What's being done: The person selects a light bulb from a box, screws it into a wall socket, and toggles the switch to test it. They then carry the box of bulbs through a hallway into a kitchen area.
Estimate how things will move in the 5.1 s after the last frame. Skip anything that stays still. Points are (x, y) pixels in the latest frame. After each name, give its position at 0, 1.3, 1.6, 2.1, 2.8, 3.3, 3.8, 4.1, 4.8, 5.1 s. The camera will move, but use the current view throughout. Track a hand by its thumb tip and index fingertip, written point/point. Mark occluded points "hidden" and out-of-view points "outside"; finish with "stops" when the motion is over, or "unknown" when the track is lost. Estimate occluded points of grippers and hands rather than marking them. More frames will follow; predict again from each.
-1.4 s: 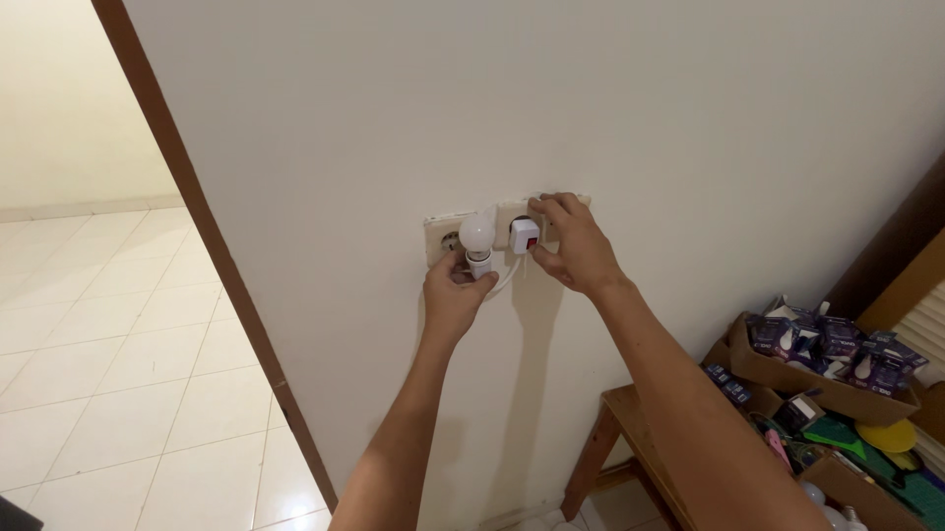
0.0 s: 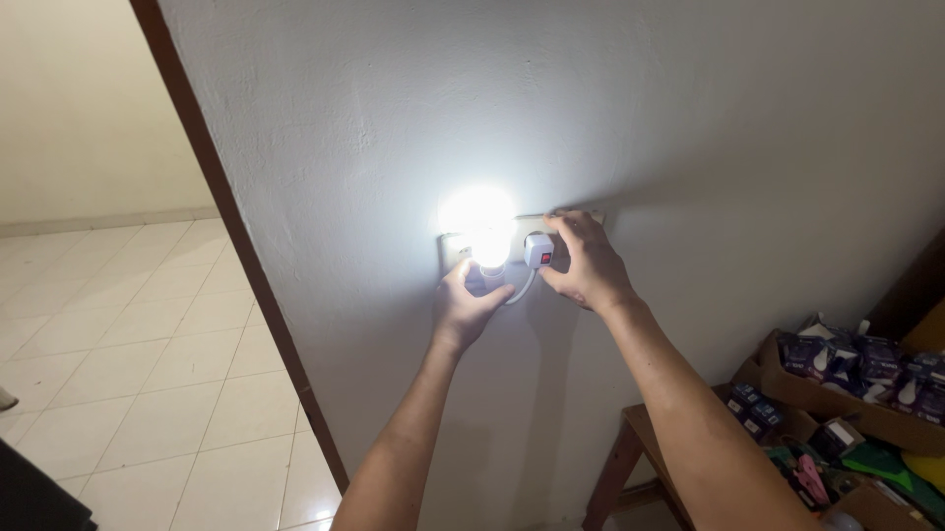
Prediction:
cardboard box of white light bulbs: (871, 515) (871, 515) (871, 515) outside outside (663, 474) (444, 475) (332, 485) (167, 458) (171, 422)
left hand: (513, 286)/(492, 272) (730, 482)/(689, 421) outside/(788, 504) outside outside/(769, 525) (594, 484)/(584, 424) (442, 502)/(422, 429) (327, 520)/(304, 443) (97, 522)/(67, 457) (99, 481)/(74, 422)
right hand: (540, 270)/(546, 219) outside outside outside outside outside/(704, 482) (531, 494)/(533, 434) (423, 479)/(428, 414) (234, 449)/(242, 381) (232, 414)/(239, 354)

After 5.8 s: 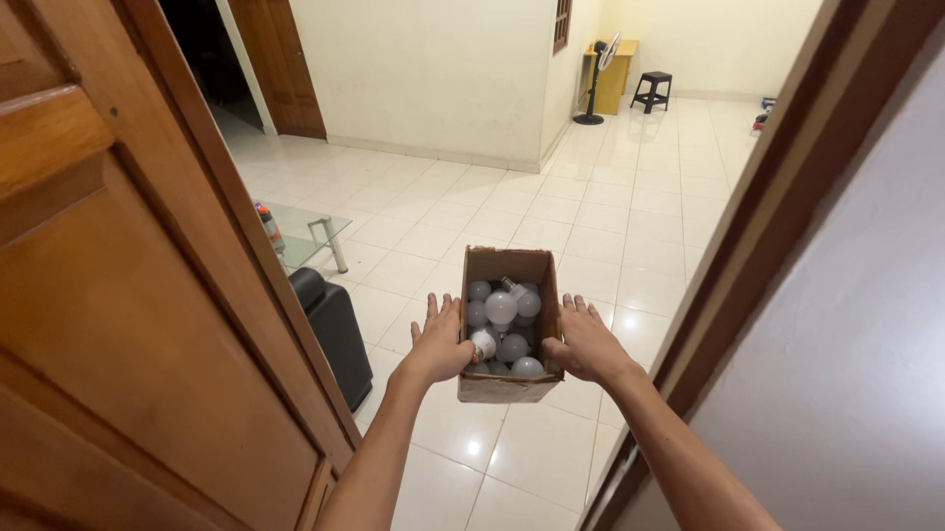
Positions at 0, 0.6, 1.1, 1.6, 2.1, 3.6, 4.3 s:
cardboard box of white light bulbs: (508, 324) (496, 285) (509, 269) (534, 252) (549, 230) (590, 195) (611, 186)
left hand: (465, 352)/(452, 297) (454, 301)/(449, 258) (468, 279)/(469, 240) (495, 258)/(499, 222) (512, 234)/(514, 203) (559, 195)/(564, 172) (581, 186)/(585, 164)
right hand: (549, 344)/(563, 299) (535, 299)/(547, 265) (544, 288)/(564, 256) (569, 269)/(585, 240) (583, 246)/(598, 218) (620, 206)/(635, 184) (640, 195)/(655, 179)

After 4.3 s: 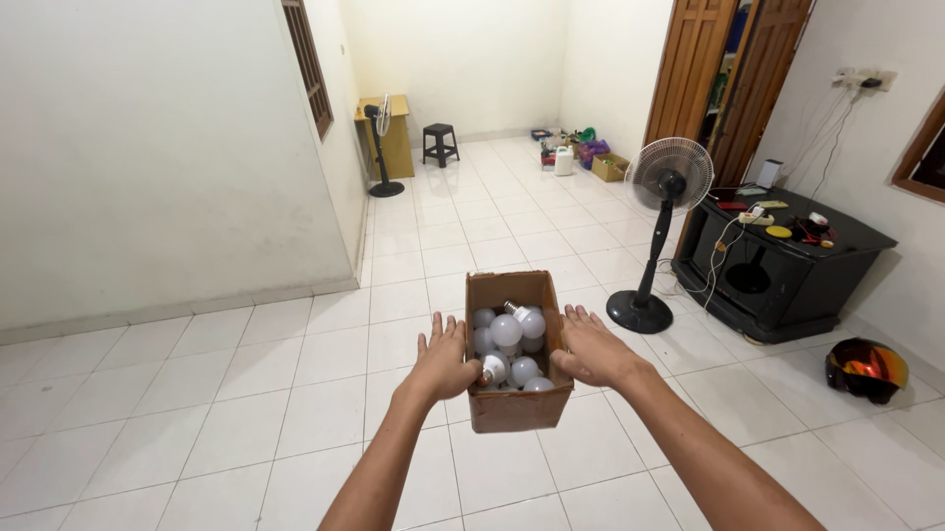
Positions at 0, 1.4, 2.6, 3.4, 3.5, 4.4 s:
cardboard box of white light bulbs: (515, 351) (551, 259) (531, 234) (540, 207) (544, 204) (550, 184)
left hand: (471, 371)/(455, 322) (517, 265)/(509, 233) (498, 231)/(500, 208) (510, 206)/(511, 186) (514, 202)/(515, 183) (523, 180)/(529, 164)
right hand: (572, 359)/(571, 315) (598, 268)/(606, 254) (569, 242)/(581, 229) (572, 213)/(583, 206) (578, 209)/(590, 209) (581, 189)/(594, 194)

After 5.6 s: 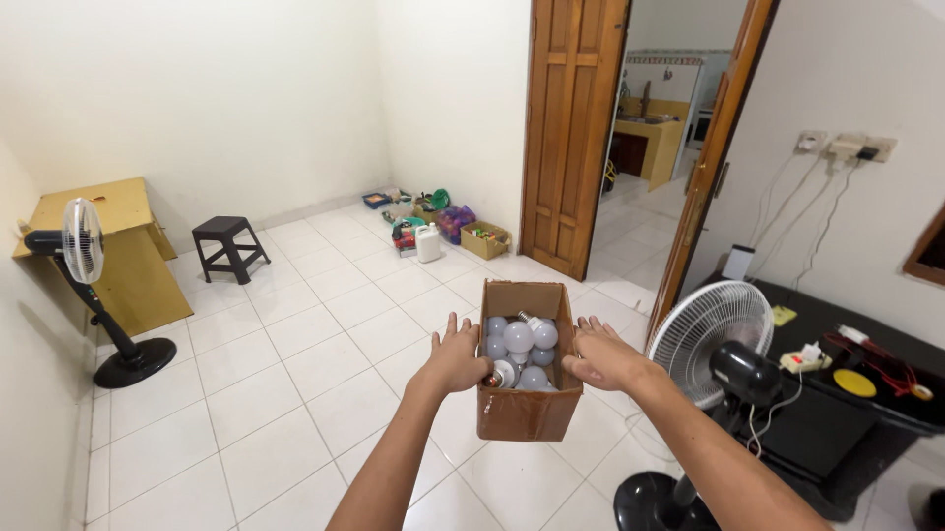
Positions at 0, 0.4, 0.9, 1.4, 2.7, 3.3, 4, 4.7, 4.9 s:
cardboard box of white light bulbs: (526, 360) (533, 334) (540, 305) (537, 278) (566, 248) (557, 240) (559, 241) (599, 223) (599, 224)
left hand: (484, 368)/(476, 327) (493, 340)/(484, 304) (502, 306)/(498, 276) (503, 277)/(502, 249) (537, 248)/(534, 226) (528, 238)/(530, 217) (533, 239)/(538, 221) (572, 218)/(574, 201) (572, 218)/(574, 201)
right hand: (586, 367)/(600, 367) (585, 336)/(596, 329) (586, 310)/(602, 313) (584, 291)/(600, 292) (611, 254)/(622, 254) (595, 250)/(607, 255) (593, 249)/(605, 253) (631, 228)/(641, 237) (630, 230)/(643, 228)

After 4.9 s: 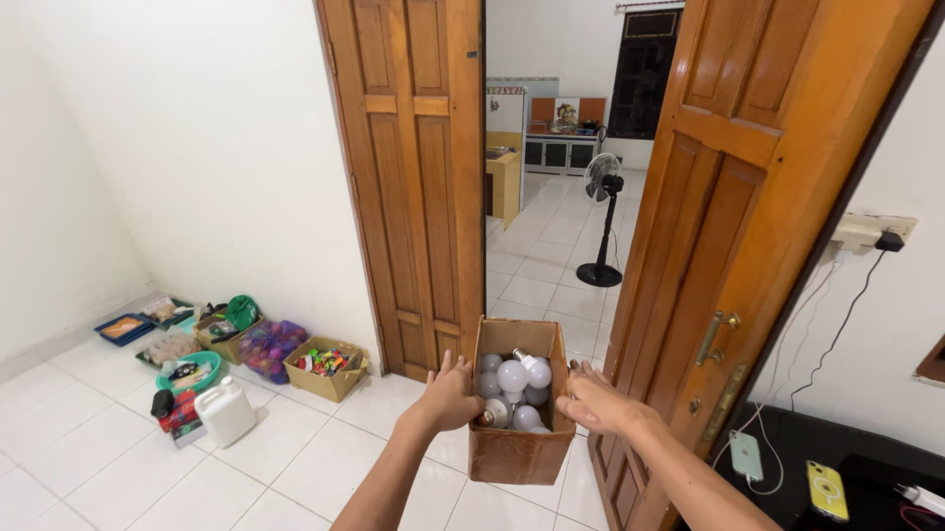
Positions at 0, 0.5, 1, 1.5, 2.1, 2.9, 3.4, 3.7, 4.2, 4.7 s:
cardboard box of white light bulbs: (521, 400) (511, 380) (505, 366) (518, 340) (552, 312) (562, 286) (570, 268) (580, 261) (594, 245) (585, 235)
left hand: (477, 405)/(469, 360) (468, 379)/(464, 345) (464, 364)/(468, 330) (480, 338)/(478, 314) (518, 310)/(514, 286) (534, 282)/(531, 262) (541, 258)/(543, 245) (555, 254)/(553, 237) (567, 236)/(570, 232) (563, 229)/(564, 217)
right hand: (573, 405)/(582, 386) (559, 386)/(577, 390) (556, 375)/(573, 380) (567, 348)/(578, 351) (592, 314)/(608, 313) (603, 290)/(618, 294) (610, 275)/(622, 279) (618, 269)/(629, 272) (627, 252)/(641, 256) (616, 239)/(627, 245)

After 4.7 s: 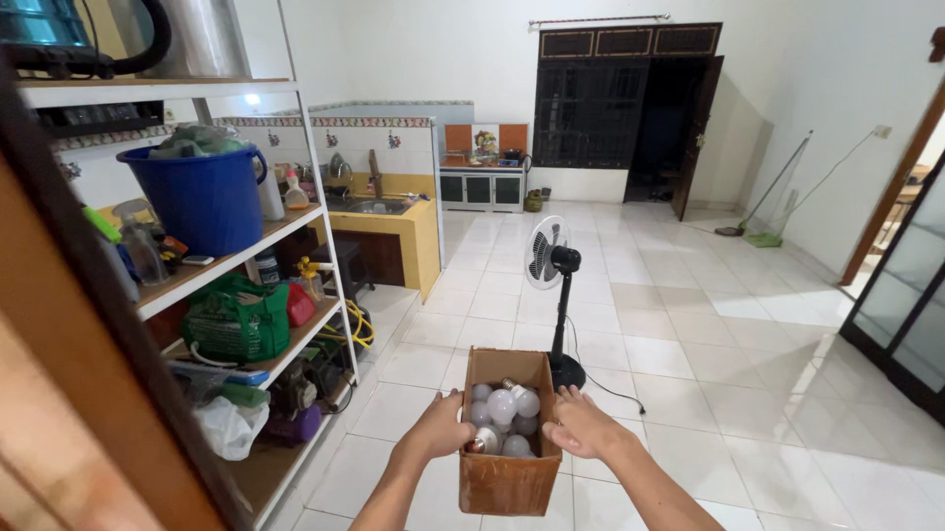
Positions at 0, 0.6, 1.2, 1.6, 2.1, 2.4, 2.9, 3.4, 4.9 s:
cardboard box of white light bulbs: (509, 429) (496, 449) (497, 422) (507, 387) (530, 363) (541, 353) (525, 322) (494, 282) (476, 250)
left hand: (469, 432)/(470, 392) (450, 448)/(459, 405) (455, 419)/(464, 386) (468, 387)/(470, 356) (496, 368)/(495, 337) (508, 355)/(508, 328) (498, 320)/(498, 300) (469, 279)/(468, 262) (455, 249)/(455, 238)
right hand: (563, 433)/(582, 438) (541, 446)/(555, 428) (544, 422)/(557, 418) (546, 381)/(554, 372) (564, 357)/(572, 352) (575, 350)/(587, 355) (555, 317)/(564, 314) (521, 278)/(529, 279) (499, 246)/(508, 251)

